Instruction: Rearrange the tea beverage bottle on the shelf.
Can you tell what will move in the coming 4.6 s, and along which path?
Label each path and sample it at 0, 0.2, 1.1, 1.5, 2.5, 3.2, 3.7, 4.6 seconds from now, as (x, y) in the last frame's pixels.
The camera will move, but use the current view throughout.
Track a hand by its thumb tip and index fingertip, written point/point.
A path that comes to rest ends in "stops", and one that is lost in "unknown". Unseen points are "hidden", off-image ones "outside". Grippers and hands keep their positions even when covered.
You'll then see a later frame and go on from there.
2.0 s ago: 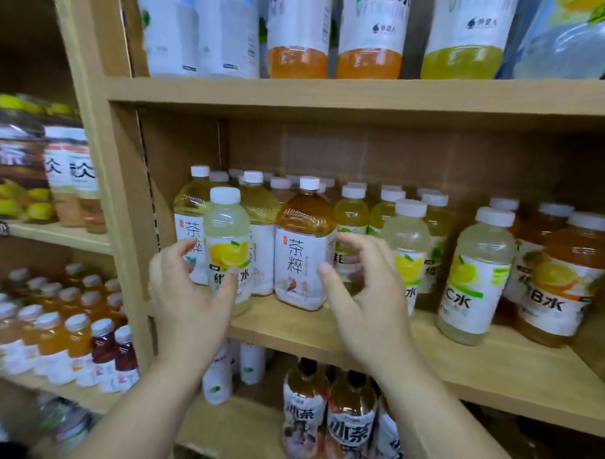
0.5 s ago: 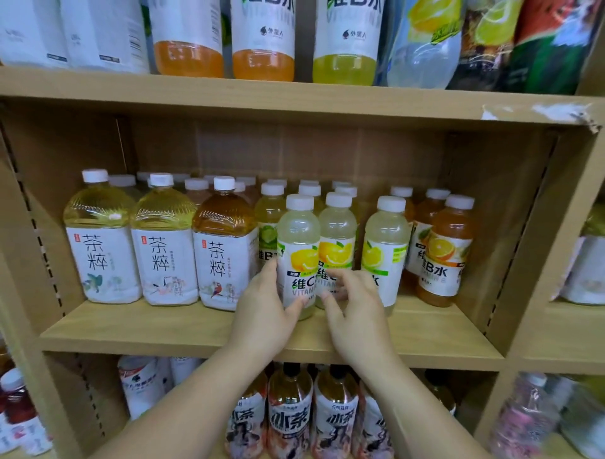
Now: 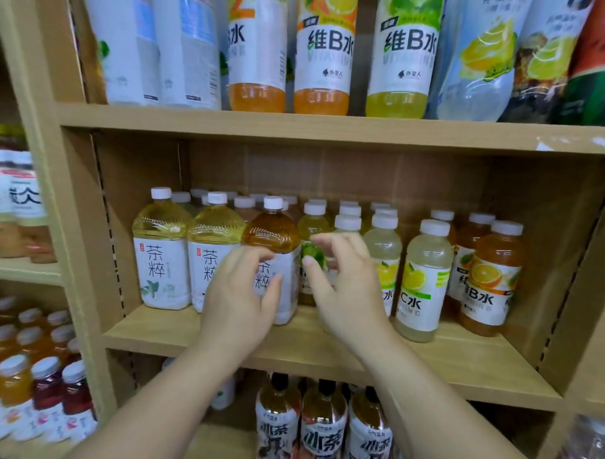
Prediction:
dark amber tea bottle with bird label: (273, 260) (268, 262) (264, 284) (362, 314) outside outside (561, 290) outside
left hand: (278, 276)/(271, 256) (231, 245)/(211, 210) (220, 286)/(237, 244) (336, 311)/(341, 266) outside outside (604, 334)/outside (407, 328)/(399, 282)
right hand: (308, 256)/(310, 238) (258, 242)/(281, 201) (237, 287)/(264, 229) (356, 313)/(387, 240) outside outside (595, 321)/outside (556, 296)/(564, 270)

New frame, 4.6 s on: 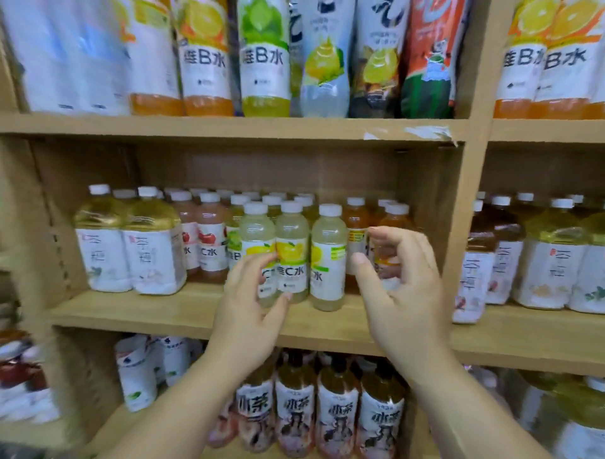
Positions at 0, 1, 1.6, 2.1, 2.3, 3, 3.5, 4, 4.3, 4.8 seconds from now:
yellow tea bottle with pink flower label: (154, 243) (152, 243) (135, 253) (150, 256) (187, 256) (597, 317) outside (563, 283) (581, 283) (580, 270)
left hand: (286, 290)/(278, 252) (118, 282)/(105, 244) (105, 285)/(114, 253) (128, 284)/(141, 257) (164, 289)/(181, 261) (592, 381)/(518, 296) (602, 338)/(578, 275) (555, 323)/(537, 272) (569, 321)/(546, 267) (573, 306)/(547, 258)
right hand: (362, 250)/(368, 230) (140, 252)/(162, 235) (126, 260)/(147, 239) (145, 246)/(162, 238) (177, 252)/(195, 237) outside/(574, 288) outside outside/(577, 307) outside/(594, 285) outside/(592, 283)

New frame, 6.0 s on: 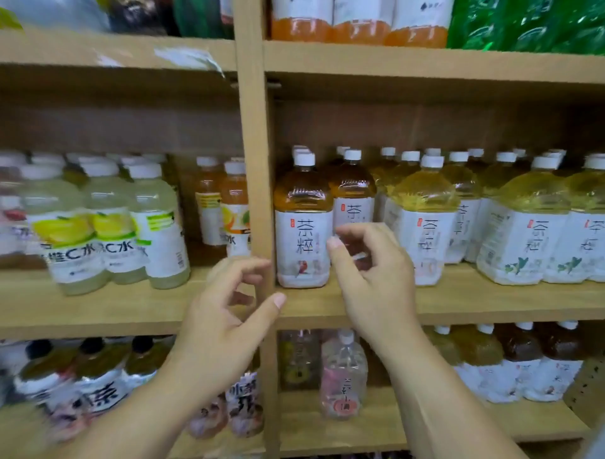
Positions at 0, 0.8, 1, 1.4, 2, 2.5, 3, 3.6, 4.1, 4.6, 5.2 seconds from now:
yellow-green tea bottle with leaf label: outside outside outside outside outside outside (412, 292) (524, 247) (502, 243) (511, 239) (483, 227)
left hand: (280, 300)/(277, 268) outside outside outside outside outside (428, 351)/(370, 229) (533, 279)/(480, 195) (475, 279)/(430, 212) (424, 267)/(392, 213) (420, 265)/(394, 211)
right hand: (333, 239)/(333, 232) outside outside outside outside outside (425, 291)/(446, 198) (546, 232)/(574, 172) (505, 253)/(552, 182) (480, 259)/(580, 194) (464, 257)/(524, 197)

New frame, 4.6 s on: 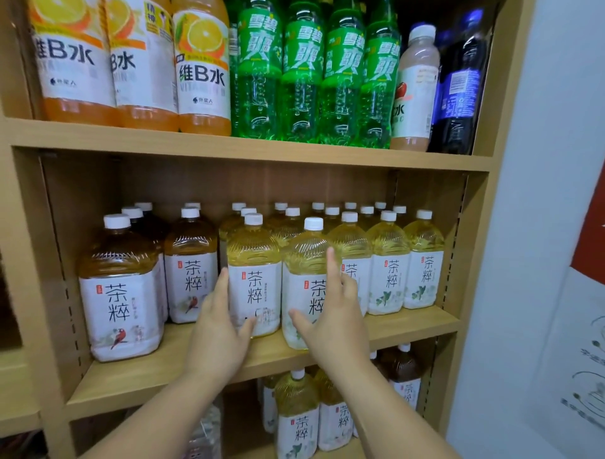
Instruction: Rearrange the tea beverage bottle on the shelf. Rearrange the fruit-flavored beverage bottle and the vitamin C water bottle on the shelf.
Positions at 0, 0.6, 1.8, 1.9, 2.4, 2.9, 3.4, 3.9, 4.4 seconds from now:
yellow-green tea bottle with leaf label: (310, 284) (304, 272) stops
pink cherry vitamin C water bottle: (415, 89) (415, 89) (415, 89) (415, 89) (426, 88) (419, 93) (431, 84) (358, 9) outside
left hand: (256, 316)/(221, 266) (253, 314)/(222, 264) (325, 208)/(318, 164) (358, 169)/(350, 128) (431, 109)/(423, 78) (422, 96)/(413, 107) (431, 84)/(431, 67) (374, 2)/outside outside
right hand: (289, 305)/(339, 245) (291, 301)/(320, 246) (397, 178)/(417, 158) (415, 149)/(431, 134) (446, 116)/(458, 98) (422, 113)/(430, 96) (420, 110)/(447, 72) (362, 60)/outside (200, 34)/(219, 23)

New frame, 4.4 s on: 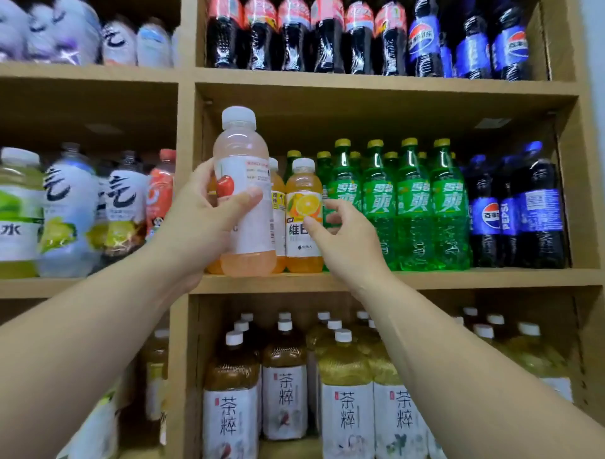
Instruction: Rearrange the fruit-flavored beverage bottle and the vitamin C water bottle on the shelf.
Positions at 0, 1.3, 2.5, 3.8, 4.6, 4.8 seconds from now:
pink cherry vitamin C water bottle: (244, 192) (144, 249) outside (22, 434) stops
orange vitamin B water bottle: (304, 217) (294, 218) (123, 429) (140, 401) (140, 389) (139, 388)
left hand: (255, 184)/(236, 154) (156, 252)/(136, 209) outside outside/(13, 398) stops
right hand: (307, 214)/(318, 200) (270, 254)/(283, 252) outside/(111, 437) (111, 449)/(140, 418) (119, 448)/(135, 428) (117, 431)/(150, 418)

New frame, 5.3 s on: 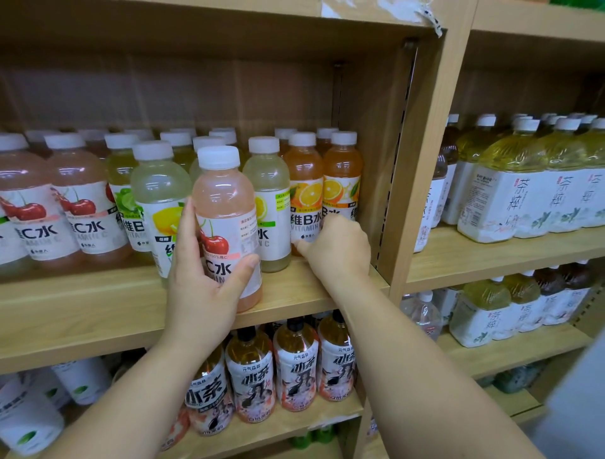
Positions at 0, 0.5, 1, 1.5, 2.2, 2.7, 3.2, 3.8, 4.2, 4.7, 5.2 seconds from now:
lemon vitamin C water bottle: (161, 210) (161, 210) (161, 210) (161, 210) (153, 216) (144, 218) (127, 222) outside outside outside outside
pink cherry vitamin C water bottle: (227, 230) (227, 230) (204, 244) (17, 262) (61, 223) (61, 216) stops
left hand: (253, 257)/(193, 195) (253, 258)/(193, 197) (234, 269)/(168, 220) (82, 275)/outside (84, 255)/(35, 213) (55, 232)/(1, 204) (147, 261)/(137, 234) outside outside outside (73, 266)/(66, 235)
right hand: (295, 234)/(318, 234) (301, 234)/(318, 233) (242, 255)/(237, 251) (167, 268)/(176, 244) (159, 265)/(211, 225) (148, 275)/(192, 229) (140, 291)/(168, 255) outside outside outside (147, 270)/(147, 283)

